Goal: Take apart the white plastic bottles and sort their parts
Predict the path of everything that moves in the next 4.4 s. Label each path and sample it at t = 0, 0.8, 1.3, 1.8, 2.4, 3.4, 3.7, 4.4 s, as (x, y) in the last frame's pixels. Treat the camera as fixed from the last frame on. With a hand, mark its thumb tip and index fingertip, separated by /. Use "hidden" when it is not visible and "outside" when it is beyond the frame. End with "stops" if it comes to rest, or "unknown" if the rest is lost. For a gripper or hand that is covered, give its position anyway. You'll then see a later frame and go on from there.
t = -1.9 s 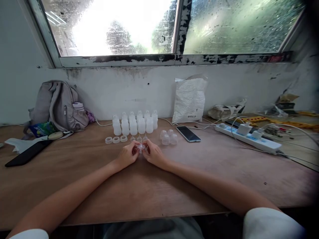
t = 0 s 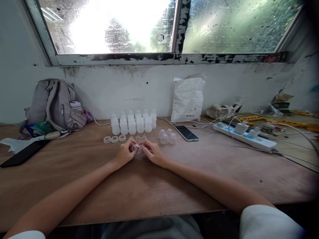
white plastic baby bottle: (124, 125) (124, 125) (124, 125) (124, 125) (124, 126) (137, 144) (143, 151) (143, 152)
screw ring with clear nipple: (138, 147) (136, 150) (140, 144) (141, 144) (141, 144) (147, 137) (147, 135) (143, 139)
left hand: (138, 148)/(137, 146) (136, 149)/(135, 148) (137, 146)/(138, 145) (133, 137)/(133, 136) (125, 121)/(123, 121) (142, 147)/(135, 132) (148, 158)/(147, 148) (147, 157)/(147, 150)
right hand: (142, 148)/(139, 146) (140, 154)/(137, 149) (141, 148)/(143, 142) (142, 143)/(140, 140) (142, 142)/(140, 140) (151, 136)/(149, 135) (151, 133)/(148, 132) (146, 140)/(141, 137)

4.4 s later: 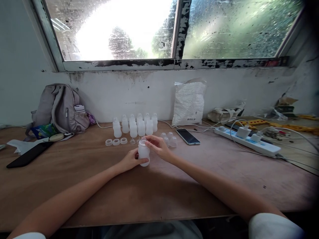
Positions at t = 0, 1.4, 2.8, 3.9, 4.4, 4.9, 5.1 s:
white plastic baby bottle: (144, 155) (137, 144) (138, 146) (139, 150) (145, 167) (146, 147) (145, 144)
screw ring with clear nipple: (144, 142) (149, 138) (149, 142) (151, 148) (150, 147) (148, 135) (147, 133)
left hand: (148, 160)/(147, 153) (131, 141)/(137, 148) (133, 142)/(137, 147) (139, 158)/(139, 147) (146, 169)/(155, 167) (151, 156)/(149, 150) (151, 149)/(148, 142)
right hand: (147, 143)/(142, 140) (151, 144)/(147, 134) (149, 143)/(147, 139) (147, 144)/(148, 150) (143, 147)/(138, 147) (142, 139)/(142, 136) (141, 134)/(141, 133)

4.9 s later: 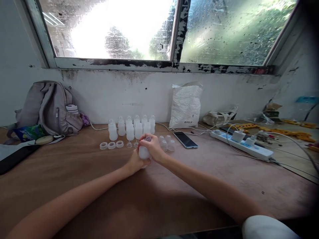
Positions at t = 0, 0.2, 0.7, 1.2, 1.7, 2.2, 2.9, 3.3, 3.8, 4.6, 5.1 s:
white plastic baby bottle: (144, 152) (143, 148) (141, 147) (143, 146) (147, 149) (147, 149) (148, 150) (149, 151) (144, 154) (139, 168) (136, 172)
screw ring with clear nipple: (147, 139) (145, 137) (143, 136) (142, 134) (147, 138) (147, 139) (148, 140) (150, 141) (156, 155) (154, 168) (153, 172)
clear dome bottle cap: (163, 145) (163, 145) (163, 145) (162, 145) (157, 146) (149, 137) (149, 138) (151, 139) (161, 155) (160, 168) (159, 173)
left hand: (150, 161)/(148, 155) (149, 154)/(146, 147) (147, 152)/(144, 145) (149, 148)/(145, 141) (154, 154)/(149, 145) unknown
right hand: (140, 144)/(140, 141) (140, 138)/(140, 137) (137, 137)/(137, 136) (160, 136)/(161, 136) (159, 147)/(159, 138) (148, 144)/(148, 131) (146, 149)/(147, 132) (148, 150)/(152, 133) (160, 148)/(162, 153) (156, 167)/(156, 164) (153, 158)/(151, 170)

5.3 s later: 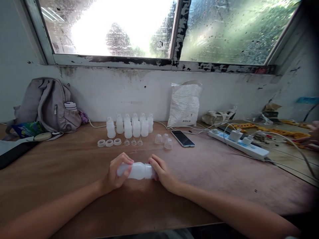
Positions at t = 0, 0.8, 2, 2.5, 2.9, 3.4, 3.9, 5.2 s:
white plastic baby bottle: (132, 171) (135, 191) (135, 171) (139, 160) (139, 160) (129, 149) (119, 127) (118, 130)
screw ring with clear nipple: (148, 171) (153, 189) (150, 171) (149, 154) (148, 154) (134, 138) (119, 117) (118, 120)
clear dome bottle cap: (153, 172) (158, 189) (154, 171) (153, 152) (153, 152) (135, 133) (120, 115) (119, 118)
left hand: (130, 168)/(133, 165) (129, 196)/(135, 194) (127, 158)/(132, 165) (136, 163)/(139, 155) (137, 167)/(140, 150) (132, 155)/(126, 141) (110, 142)/(112, 140) (116, 148)/(119, 141)
right hand: (150, 158)/(150, 167) (157, 178)/(153, 184) (153, 166)/(154, 168) (152, 148)/(153, 150) (149, 151)/(152, 146) (133, 135)/(135, 126) (118, 115)/(120, 111) (118, 121)/(118, 116)

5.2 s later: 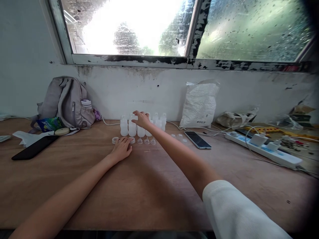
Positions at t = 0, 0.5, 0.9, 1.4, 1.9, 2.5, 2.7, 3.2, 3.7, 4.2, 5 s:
white screw ring: (132, 140) (132, 145) (132, 148) (149, 153) (151, 154) (149, 157) (150, 158) (148, 157) (150, 154) (149, 155) (149, 152)
clear silicone nipple: (140, 141) (140, 142) (149, 150) (155, 157) (152, 157) (149, 157) (150, 158) (148, 156) (150, 153) stops
left hand: (131, 146)/(134, 140) (136, 149)/(137, 144) (137, 150)/(136, 145) (151, 160)/(149, 151) (151, 159)/(153, 152) (152, 164)/(154, 153) (153, 163)/(154, 154) (148, 151)/(148, 151) (148, 152)/(148, 145) (146, 157)/(151, 150) (147, 155)/(149, 150)
right hand: (133, 120)/(133, 114) (140, 140)/(139, 139) (148, 152)/(146, 145) (149, 161)/(147, 156) (153, 155)/(150, 156) (156, 152)/(151, 150) (156, 152)/(151, 151) (153, 157)/(149, 152) (155, 156)/(152, 152) (153, 158)/(151, 149) (152, 155)/(151, 149)

